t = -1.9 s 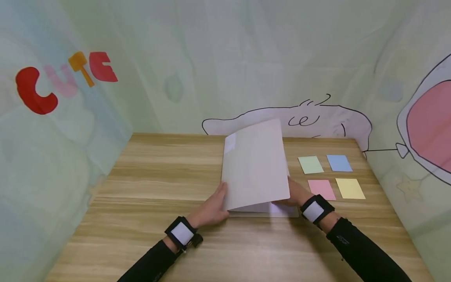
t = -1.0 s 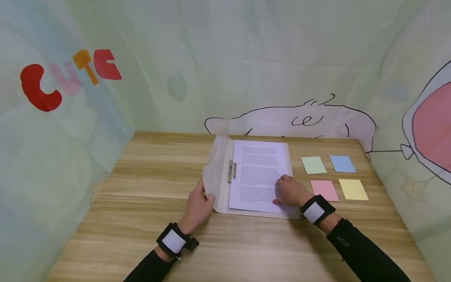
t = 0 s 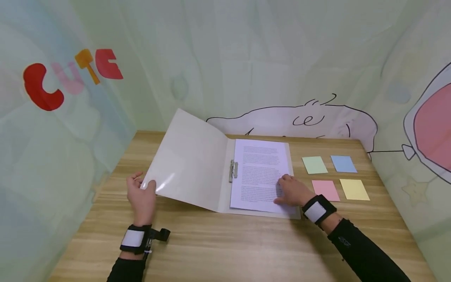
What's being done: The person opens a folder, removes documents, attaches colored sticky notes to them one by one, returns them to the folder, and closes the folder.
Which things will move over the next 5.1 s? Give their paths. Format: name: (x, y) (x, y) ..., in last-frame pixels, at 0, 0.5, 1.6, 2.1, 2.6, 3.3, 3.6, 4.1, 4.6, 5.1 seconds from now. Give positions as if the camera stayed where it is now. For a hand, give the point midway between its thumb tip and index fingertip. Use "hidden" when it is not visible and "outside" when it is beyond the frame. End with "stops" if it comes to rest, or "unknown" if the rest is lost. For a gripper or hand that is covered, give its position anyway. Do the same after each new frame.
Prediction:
white folder with metal clip: (223, 174) (228, 173) (229, 168) stops
left hand: (144, 177) (163, 188) (225, 172) (223, 176) (224, 174) (224, 170) (223, 170) (226, 158) (227, 151) (227, 151)

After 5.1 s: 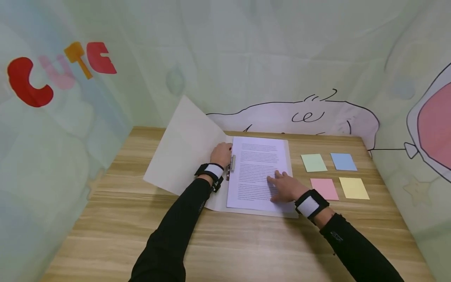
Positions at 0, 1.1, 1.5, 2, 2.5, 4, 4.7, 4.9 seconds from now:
white folder with metal clip: (224, 180) (224, 180) (224, 180) (224, 180) (214, 169) (182, 163) (158, 158) (154, 157)
left hand: (223, 148) (228, 167) (226, 197) (196, 220) (195, 184) (151, 178) (125, 174) (121, 175)

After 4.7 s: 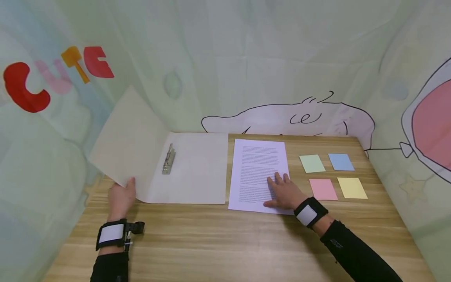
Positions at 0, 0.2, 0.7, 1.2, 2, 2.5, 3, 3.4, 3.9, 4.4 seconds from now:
white folder with metal clip: (159, 161) (154, 161) (149, 160) stops
pink sticky note pad: (323, 190) (323, 190) (323, 190) (323, 190) (323, 190) (320, 189) (317, 186) (317, 183) (318, 187) (304, 177)
left hand: (124, 179) (120, 180) (110, 178) (118, 199) (206, 193) (228, 197) (230, 197) (231, 199) (234, 200) (241, 193)

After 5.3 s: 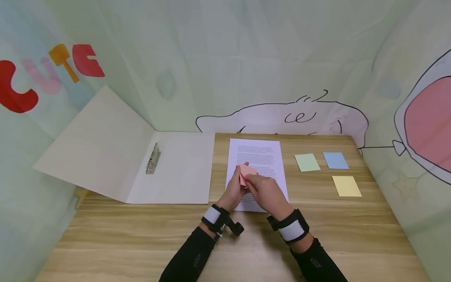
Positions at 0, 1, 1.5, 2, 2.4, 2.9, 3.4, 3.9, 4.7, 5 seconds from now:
pink sticky note pad: (247, 174) (246, 181) (246, 184) (246, 184) (246, 185) (246, 185) (247, 190) (247, 190) (243, 187) (234, 187)
single pink sticky note: hidden hidden hidden hidden hidden (247, 173) (245, 175) (248, 176) (255, 170) (269, 164)
left hand: (236, 164) (241, 168) (242, 173) (243, 174) (244, 174) (241, 172) (245, 175) (244, 178) (238, 179) (227, 179)
right hand: (237, 182) (238, 188) (237, 193) (239, 195) (238, 194) (244, 176) (242, 179) (245, 176) (251, 170) (262, 168)

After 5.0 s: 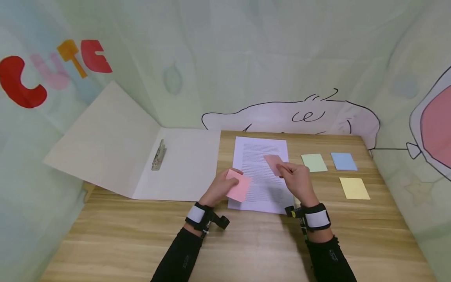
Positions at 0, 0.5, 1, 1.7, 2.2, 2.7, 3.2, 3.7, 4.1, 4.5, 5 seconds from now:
pink sticky note pad: (238, 186) (206, 210) (199, 221) (205, 226) stops
single pink sticky note: (274, 164) (275, 165) (269, 165) (247, 151) (247, 148) (247, 150) (248, 149) (245, 152) (250, 153) stops
left hand: (231, 178) (201, 199) (194, 208) (212, 188) (234, 159) (238, 163) (237, 166) (238, 164) stops
right hand: (267, 168) (270, 168) (264, 168) (242, 154) (240, 154) (240, 159) (234, 159) (237, 155) (250, 152) (272, 155) (297, 166)

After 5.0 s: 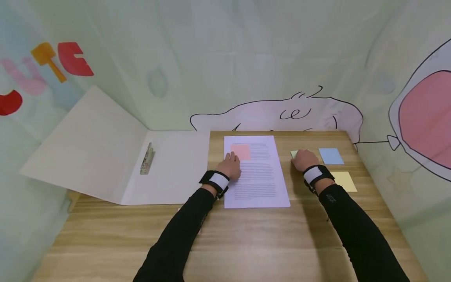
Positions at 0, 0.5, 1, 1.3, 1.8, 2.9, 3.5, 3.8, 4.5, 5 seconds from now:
green sticky note pad: (296, 154) (306, 151) (305, 147) (280, 157) (253, 164) (248, 168) (252, 173) (252, 177) (250, 179) (240, 181)
single green sticky note: hidden hidden hidden hidden hidden hidden hidden (252, 167) (257, 166) (272, 159)
left hand: (229, 163) (235, 166) (240, 172) (247, 170) (244, 161) (240, 156) (247, 161) (246, 166) (245, 167) (233, 171)
right hand: (286, 163) (290, 148) (296, 153) (273, 156) (243, 164) (241, 175) unknown

